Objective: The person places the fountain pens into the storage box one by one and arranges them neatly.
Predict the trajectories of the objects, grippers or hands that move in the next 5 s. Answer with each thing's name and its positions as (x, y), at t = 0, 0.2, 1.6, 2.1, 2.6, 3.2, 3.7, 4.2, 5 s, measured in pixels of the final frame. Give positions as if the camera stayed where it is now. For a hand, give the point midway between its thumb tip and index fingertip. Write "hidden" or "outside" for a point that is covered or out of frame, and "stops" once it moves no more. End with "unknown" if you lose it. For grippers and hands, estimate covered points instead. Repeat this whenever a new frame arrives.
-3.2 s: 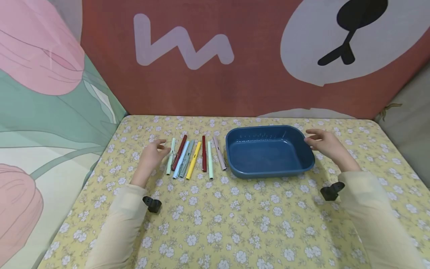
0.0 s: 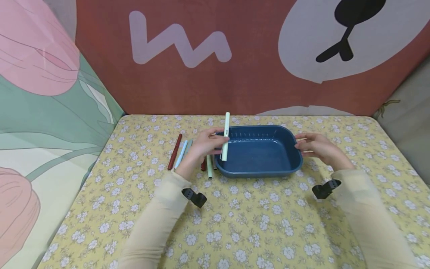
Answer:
pale mint green fountain pen: (226, 136) (235, 137) (264, 146) (268, 150) (269, 152) (271, 153) (271, 154) (272, 154) (274, 154)
left hand: (229, 134) (239, 133) (267, 145) (272, 151) (275, 155) (275, 156) (273, 159) (274, 161) (273, 151)

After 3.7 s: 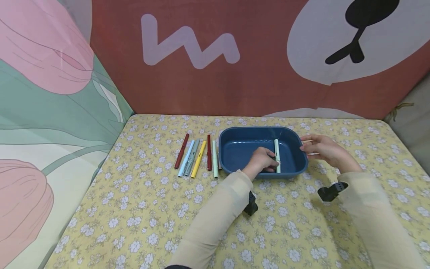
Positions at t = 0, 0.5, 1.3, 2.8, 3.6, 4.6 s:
left hand: (279, 161) (281, 163) (280, 152) (199, 130) (180, 145) (183, 151)

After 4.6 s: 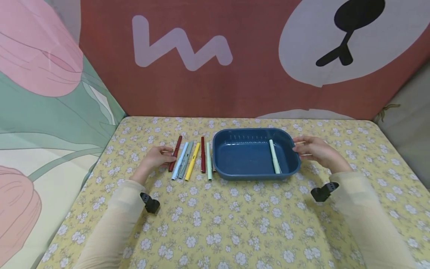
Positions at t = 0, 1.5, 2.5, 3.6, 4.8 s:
dark red fountain pen: (175, 153) (181, 142) (212, 132) (240, 138) (267, 149)
left hand: (176, 153) (182, 143) (215, 134) (246, 138) (271, 152)

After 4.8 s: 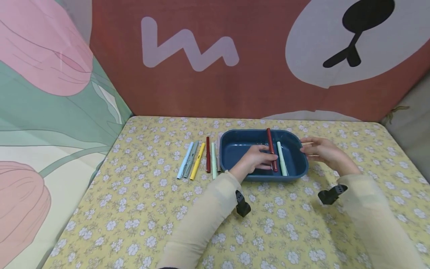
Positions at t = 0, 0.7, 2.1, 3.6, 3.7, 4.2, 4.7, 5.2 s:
dark red fountain pen: (272, 150) (276, 155) (276, 158) stops
left hand: (276, 152) (280, 158) (278, 163) (279, 154) (279, 150) (271, 134) (239, 127) (199, 130)

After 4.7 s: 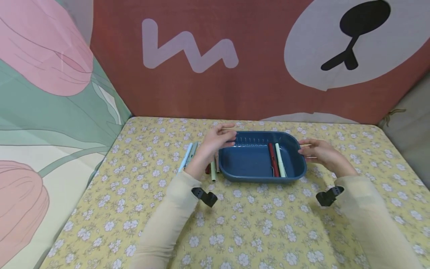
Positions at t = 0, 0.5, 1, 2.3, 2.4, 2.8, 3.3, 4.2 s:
left hand: (238, 128) (199, 131) (186, 141) (187, 158) (187, 158) (188, 159) (188, 159) (187, 150)

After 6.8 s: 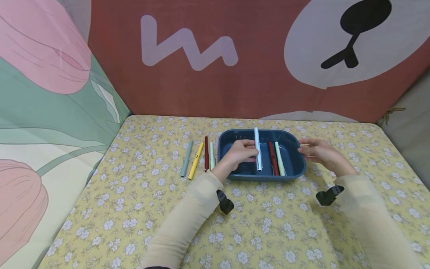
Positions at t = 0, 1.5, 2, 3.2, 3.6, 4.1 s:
light blue fountain pen: (258, 149) (266, 157) stops
left hand: (259, 147) (268, 159) (268, 161) (269, 153) (268, 140) (246, 126)

